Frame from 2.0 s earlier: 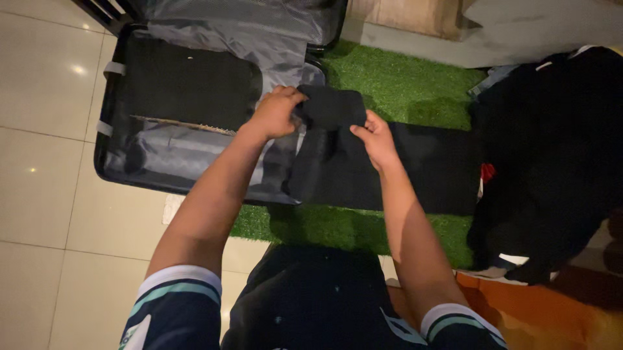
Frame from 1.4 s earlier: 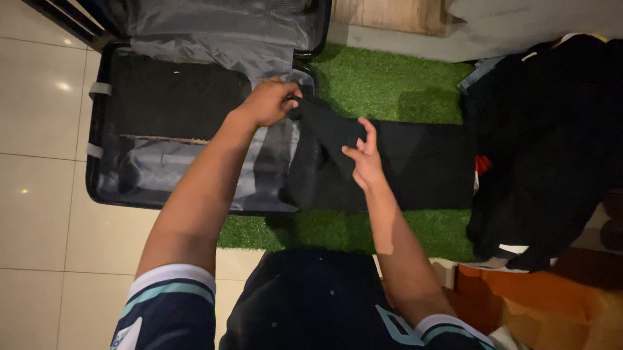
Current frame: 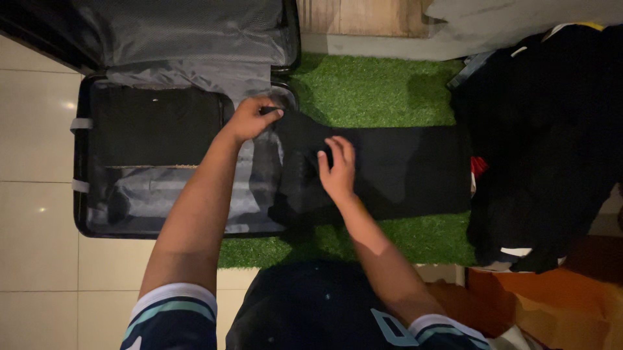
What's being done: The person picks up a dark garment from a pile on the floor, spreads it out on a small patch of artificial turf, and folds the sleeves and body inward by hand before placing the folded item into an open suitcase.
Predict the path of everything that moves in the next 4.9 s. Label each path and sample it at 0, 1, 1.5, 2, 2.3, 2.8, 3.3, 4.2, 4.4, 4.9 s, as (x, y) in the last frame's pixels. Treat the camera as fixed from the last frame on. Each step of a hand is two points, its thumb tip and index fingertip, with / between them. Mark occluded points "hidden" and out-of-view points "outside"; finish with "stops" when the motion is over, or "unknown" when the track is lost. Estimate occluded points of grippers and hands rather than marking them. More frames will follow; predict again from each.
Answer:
left hand: (281, 118)/(273, 115) (275, 124)/(279, 102) (262, 115)/(275, 106) (260, 127)/(271, 117) (272, 123)/(273, 121) (270, 132)/(273, 126) (274, 128)/(269, 128) (271, 129)/(269, 126) (272, 130)/(268, 126) (270, 125)/(263, 124)
right hand: (323, 155)/(331, 139) (273, 173)/(281, 171) (289, 133)/(289, 125) (283, 143)/(286, 133) (300, 131)/(300, 119) (302, 122)/(306, 122) (332, 143)/(340, 139) (327, 172)/(327, 157) (327, 142)/(328, 130) (322, 126)/(325, 123)

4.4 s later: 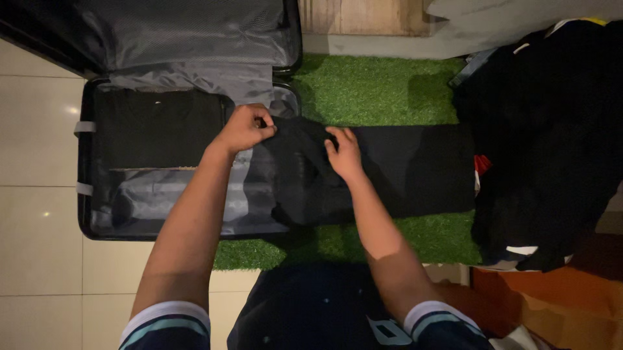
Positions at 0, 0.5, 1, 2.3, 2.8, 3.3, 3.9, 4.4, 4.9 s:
black T-shirt with grey print: (372, 170) (372, 170) (365, 173) (380, 170) (410, 178) (418, 196) (417, 199) (406, 190) (370, 174)
left hand: (272, 131)/(269, 127) (270, 127)/(264, 126) (269, 122)/(266, 119) (289, 114)/(293, 110) (361, 108)/(354, 112) (469, 128)/(463, 126) (454, 154)/(449, 145) (405, 154)/(396, 150) (327, 164)/(323, 171)
right hand: (328, 142)/(329, 130) (323, 126)/(326, 123) (276, 209)/(281, 200) (373, 197)/(364, 187) (408, 223)/(409, 210) (447, 234)/(449, 228) (460, 240)/(457, 246) (457, 207)/(464, 202) (413, 146)/(427, 132)

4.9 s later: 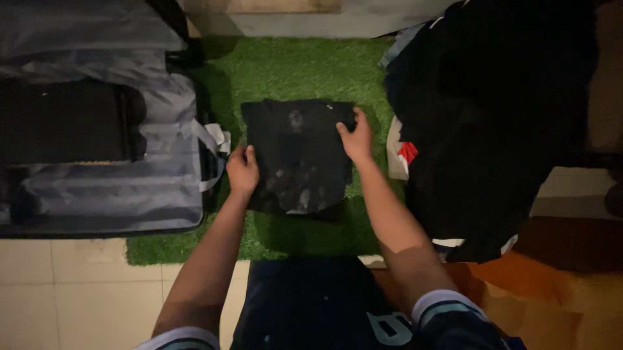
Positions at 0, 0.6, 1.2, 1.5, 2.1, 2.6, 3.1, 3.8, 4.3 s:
black T-shirt with grey print: (297, 156) (290, 171) (301, 182) (300, 177) (296, 174) (297, 172) (298, 175) (297, 178) (297, 180)
left hand: (249, 147)/(247, 154) (255, 206)/(248, 199) (262, 222)/(254, 215) (254, 177)/(245, 176) (254, 162)/(247, 167) (252, 160)/(245, 157) (253, 134)/(246, 137) (238, 133)/(235, 135) (239, 119)/(227, 113)
right hand: (340, 124)/(355, 109) (333, 202)/(341, 192) (346, 215)/(355, 207) (355, 182)/(365, 182) (347, 176)/(351, 177) (341, 177)/(348, 174) (344, 154)/(353, 147) (340, 122)/(341, 119) (341, 121)/(351, 118)

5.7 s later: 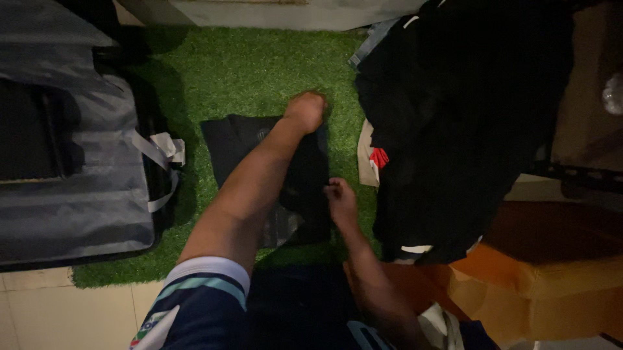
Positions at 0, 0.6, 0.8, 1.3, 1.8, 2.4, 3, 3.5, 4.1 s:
black T-shirt with grey print: (277, 177) (274, 173) (276, 168) (273, 157) (275, 156) (269, 161) (273, 156) (270, 171) (277, 174)
left hand: (318, 113)/(318, 110) (321, 173)/(333, 163) (322, 170)/(334, 159) (297, 190)/(301, 179) (235, 210)/(222, 207) (233, 214)/(227, 212) (231, 173)/(229, 167) (220, 138)/(210, 134) (220, 139)/(215, 142)
right hand: (326, 186)/(328, 181) (329, 189)/(331, 180) (327, 193)/(335, 183) (334, 207)/(340, 194) (330, 167)/(338, 155) (298, 151)/(299, 147) (221, 106)/(206, 106) (218, 107)/(215, 107) (211, 117)/(208, 115)

